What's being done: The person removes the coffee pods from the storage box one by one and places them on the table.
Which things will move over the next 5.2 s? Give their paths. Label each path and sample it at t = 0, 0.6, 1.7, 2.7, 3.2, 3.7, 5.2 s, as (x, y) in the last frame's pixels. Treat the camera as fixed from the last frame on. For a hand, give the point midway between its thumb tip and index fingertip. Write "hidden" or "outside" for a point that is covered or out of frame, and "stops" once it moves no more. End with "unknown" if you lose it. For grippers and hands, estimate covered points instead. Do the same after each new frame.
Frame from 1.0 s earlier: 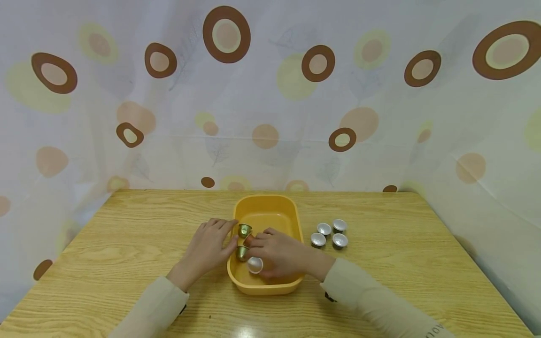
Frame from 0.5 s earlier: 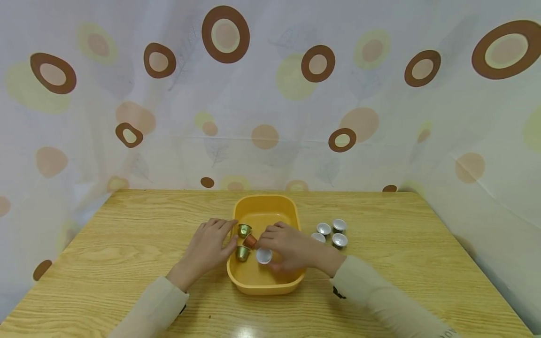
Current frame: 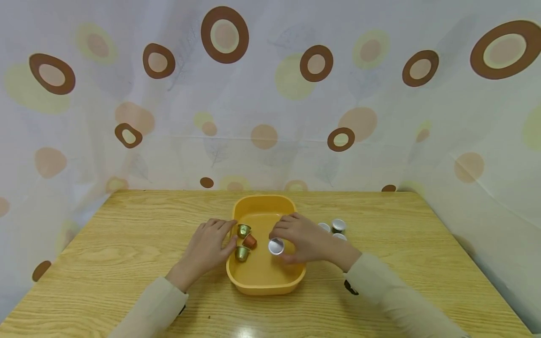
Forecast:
coffee pod with silver foil lid: (276, 247) (292, 233) (325, 231) (353, 231) stops
right hand: (281, 245) (296, 233) (328, 230) (355, 230) (356, 233) (356, 233) (350, 226)

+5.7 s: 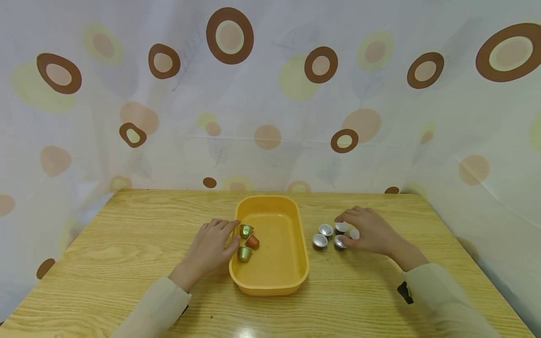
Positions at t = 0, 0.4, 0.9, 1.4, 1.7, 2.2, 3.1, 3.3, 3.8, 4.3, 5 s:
right hand: (340, 228) (328, 228) (312, 227) (294, 229) (286, 230) (277, 232) (263, 234) (261, 236) (258, 239) (259, 241) (259, 244)

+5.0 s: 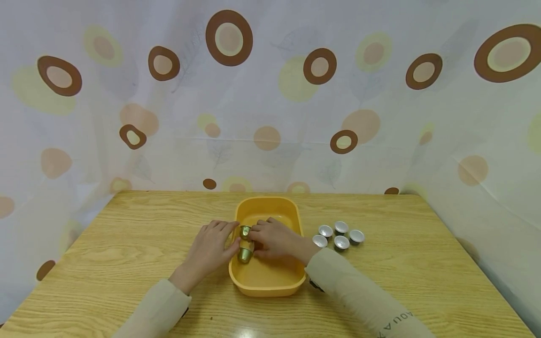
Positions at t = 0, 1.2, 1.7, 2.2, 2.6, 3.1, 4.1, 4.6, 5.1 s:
orange coffee pod: (249, 245) (256, 248) (259, 246) (265, 241) (271, 236) (282, 230) (312, 228) (324, 240) (330, 249)
right hand: (259, 245) (261, 245) (262, 242) (267, 238) (273, 235) (282, 230) (312, 226) (322, 238) (327, 245)

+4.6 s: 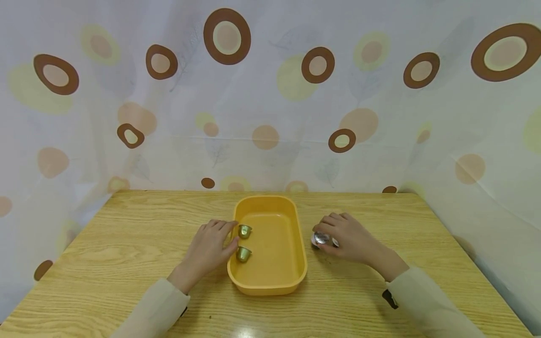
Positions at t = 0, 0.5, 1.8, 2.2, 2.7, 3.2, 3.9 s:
orange coffee pod: (322, 238) (328, 248) stops
right hand: (320, 236) (326, 243) (329, 248) (329, 248) (327, 245) (319, 238) (299, 232)

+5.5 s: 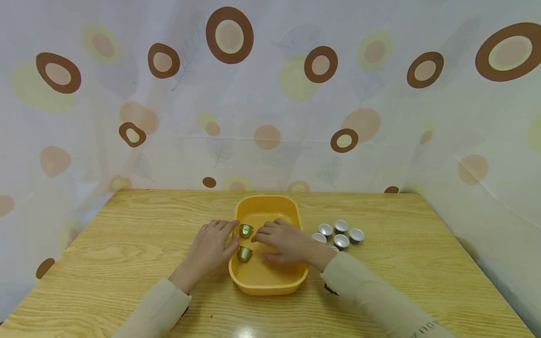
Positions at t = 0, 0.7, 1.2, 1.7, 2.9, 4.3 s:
green-gold coffee pod: (245, 254) (245, 254) (247, 256) (247, 257) (247, 260) (264, 250)
right hand: (263, 246) (254, 248) (253, 250) (254, 252) (256, 254) (267, 249)

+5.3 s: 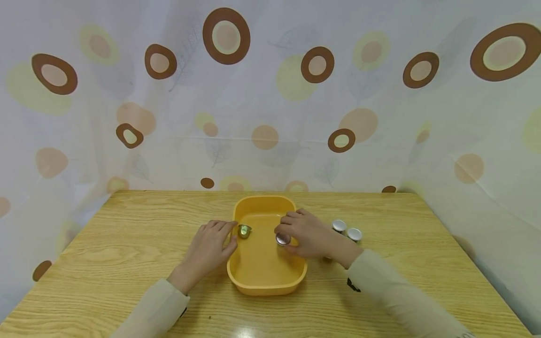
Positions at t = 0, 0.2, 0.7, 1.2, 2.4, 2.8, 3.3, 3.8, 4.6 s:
green-gold coffee pod: (282, 238) (286, 236) (298, 228) (313, 227) (349, 237) (355, 241) (356, 246) stops
right hand: (285, 238) (288, 236) (300, 228) (313, 228) (348, 238) (354, 240) (355, 245) stops

